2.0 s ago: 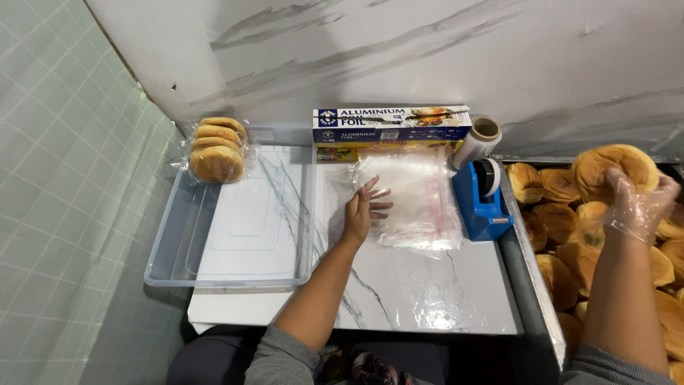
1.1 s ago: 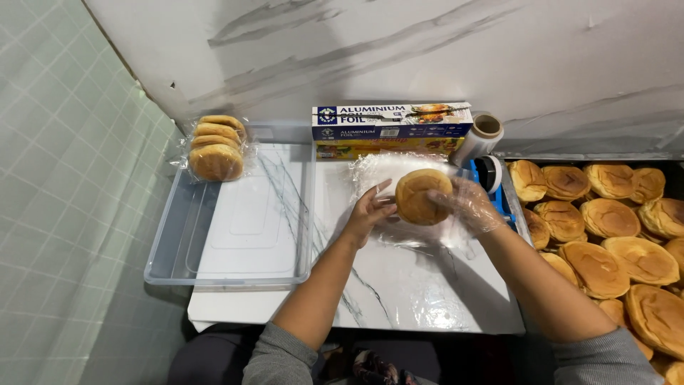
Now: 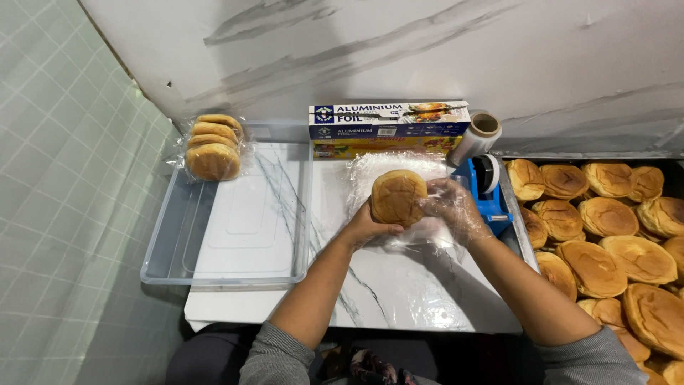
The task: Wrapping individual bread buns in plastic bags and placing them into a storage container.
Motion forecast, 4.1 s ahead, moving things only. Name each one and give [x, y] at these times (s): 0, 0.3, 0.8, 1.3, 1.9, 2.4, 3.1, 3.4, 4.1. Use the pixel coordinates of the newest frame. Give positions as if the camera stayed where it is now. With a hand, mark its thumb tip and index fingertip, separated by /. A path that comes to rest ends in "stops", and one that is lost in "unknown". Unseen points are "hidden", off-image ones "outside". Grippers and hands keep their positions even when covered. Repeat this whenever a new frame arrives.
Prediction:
round bread bun: [399, 198] [381, 183] [371, 176] [397, 187] [404, 211] [400, 207] [396, 198] stops
clear plastic bag: [411, 201] [399, 187] [395, 171] [409, 179] [406, 204] [404, 203] [400, 199] stops
left hand: [403, 234]/[392, 194] [398, 212]/[379, 185] [383, 193]/[367, 176] [374, 189]/[380, 180] [378, 190]/[385, 187] [372, 184]/[380, 185] [374, 192]/[369, 205] [372, 205]/[367, 214] [381, 198]/[378, 210]
right hand: [420, 202]/[426, 184] [464, 170]/[436, 181] [442, 182]/[438, 177] [442, 177]/[429, 175] [433, 193]/[429, 191] [442, 188]/[436, 186] [432, 197]/[431, 207] [428, 211]/[440, 216] [409, 220]/[400, 194]

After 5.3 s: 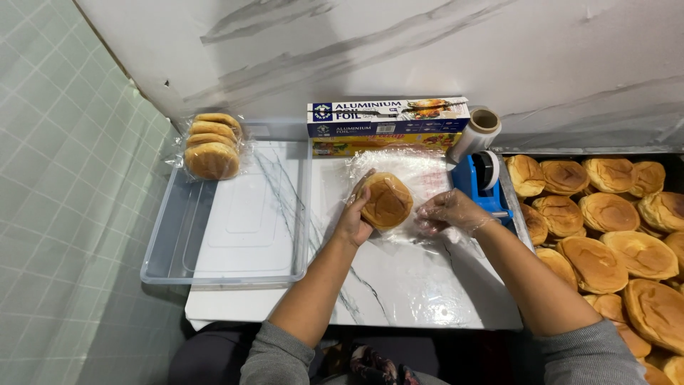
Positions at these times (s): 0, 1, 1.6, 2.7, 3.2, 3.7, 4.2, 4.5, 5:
round bread bun: [386, 201] [403, 228] [400, 218] [209, 156] [209, 164] [205, 170] stops
clear plastic bag: [387, 201] [403, 227] [401, 222] [210, 157] [209, 165] [205, 171] stops
left hand: [370, 185]/[373, 172] [409, 235]/[408, 191] [401, 222]/[391, 185] [217, 179]/[229, 154] [216, 164]/[216, 157] [218, 194]/[203, 143] [223, 200]/[204, 143] [221, 200]/[199, 141] [228, 199]/[190, 148]
right hand: [419, 215]/[419, 213] [411, 204]/[412, 199] [434, 190]/[435, 185] [418, 218]/[415, 199] [417, 221]/[417, 199] stops

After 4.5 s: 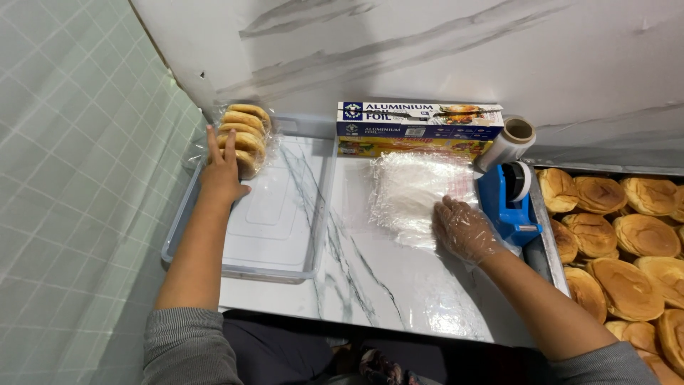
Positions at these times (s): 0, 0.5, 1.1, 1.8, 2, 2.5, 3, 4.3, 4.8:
left hand: [247, 191]/[231, 131] [254, 190]/[222, 138] [299, 233]/[313, 216] [373, 229]/[390, 207] [425, 224]/[434, 214] [423, 212]/[427, 202] [404, 180]/[413, 176] [425, 199]/[421, 191] [416, 199]/[403, 199]
right hand: [439, 227]/[441, 206] [436, 227]/[439, 205] [438, 227]/[439, 205] [447, 218]/[440, 209] [444, 216]/[441, 208] [446, 208]/[446, 204] [458, 190]/[454, 191] [452, 197]/[461, 197] [451, 199]/[443, 196]

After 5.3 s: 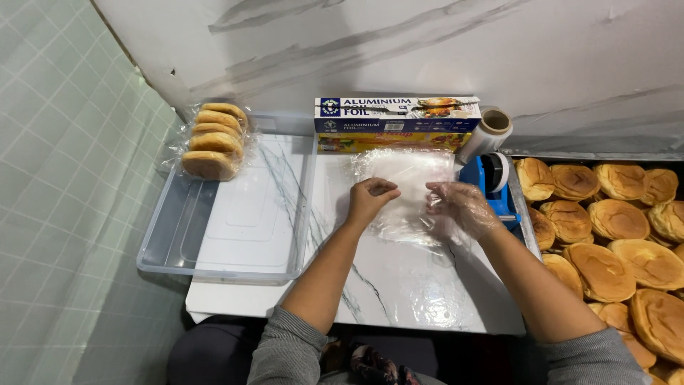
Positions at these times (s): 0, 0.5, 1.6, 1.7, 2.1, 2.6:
clear plastic bag: [414, 195] [419, 188] [432, 206] [436, 211] stops
left hand: [401, 194]/[394, 186] [390, 179]/[390, 172] [417, 219]/[421, 189] [415, 221]/[421, 193] [416, 218]/[422, 186] [414, 199]/[412, 172]
right hand: [439, 188]/[429, 184] [471, 173]/[436, 169] [448, 192]/[424, 165] [447, 189]/[416, 172] [448, 179]/[408, 184] [449, 176]/[409, 173]

